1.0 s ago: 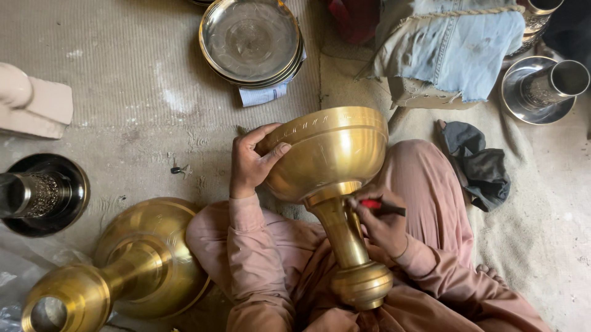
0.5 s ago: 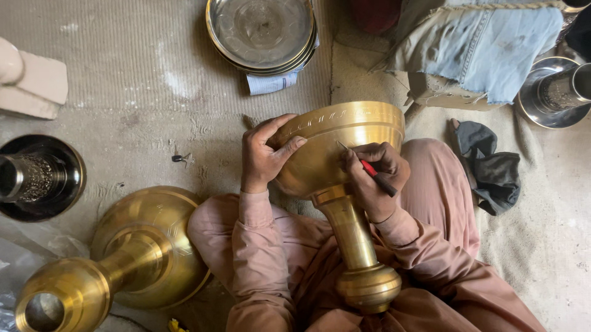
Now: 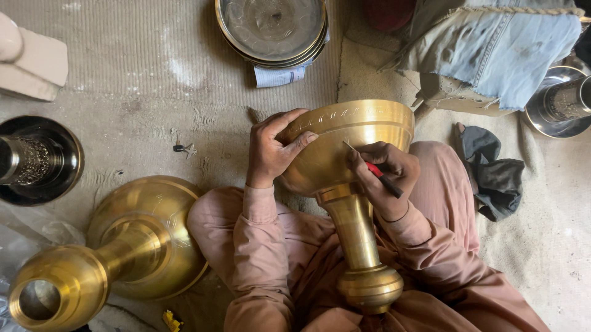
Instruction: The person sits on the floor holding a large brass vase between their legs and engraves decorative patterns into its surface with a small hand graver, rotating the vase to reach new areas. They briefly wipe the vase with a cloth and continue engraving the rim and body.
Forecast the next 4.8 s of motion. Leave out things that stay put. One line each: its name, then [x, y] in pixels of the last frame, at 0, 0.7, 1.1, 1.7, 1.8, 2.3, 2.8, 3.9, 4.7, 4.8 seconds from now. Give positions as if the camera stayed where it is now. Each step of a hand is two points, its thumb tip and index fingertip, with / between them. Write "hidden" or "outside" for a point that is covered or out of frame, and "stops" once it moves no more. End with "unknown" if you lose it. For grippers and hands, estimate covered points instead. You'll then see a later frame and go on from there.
right hand: [357, 154]/[366, 163] [353, 169]/[356, 167] [346, 176]/[357, 176] [346, 187]/[349, 182] [347, 187]/[349, 181] [385, 158]/[383, 144] [367, 147]/[365, 137] [378, 149]/[376, 139] [387, 161]/[382, 148] [389, 160]/[384, 150]

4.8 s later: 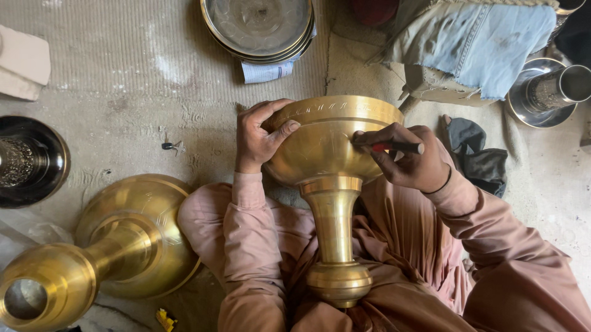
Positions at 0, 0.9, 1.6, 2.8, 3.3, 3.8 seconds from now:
left hand: [299, 124]/[291, 100] [299, 124]/[291, 102] [268, 139]/[262, 134] [298, 125]/[290, 117] [299, 126]/[292, 117] [290, 113]/[285, 105]
right hand: [373, 150]/[368, 140] [379, 160]/[382, 157] [333, 251]/[334, 245] [358, 156]/[367, 154] [356, 142]/[363, 150] [352, 219]/[359, 220]

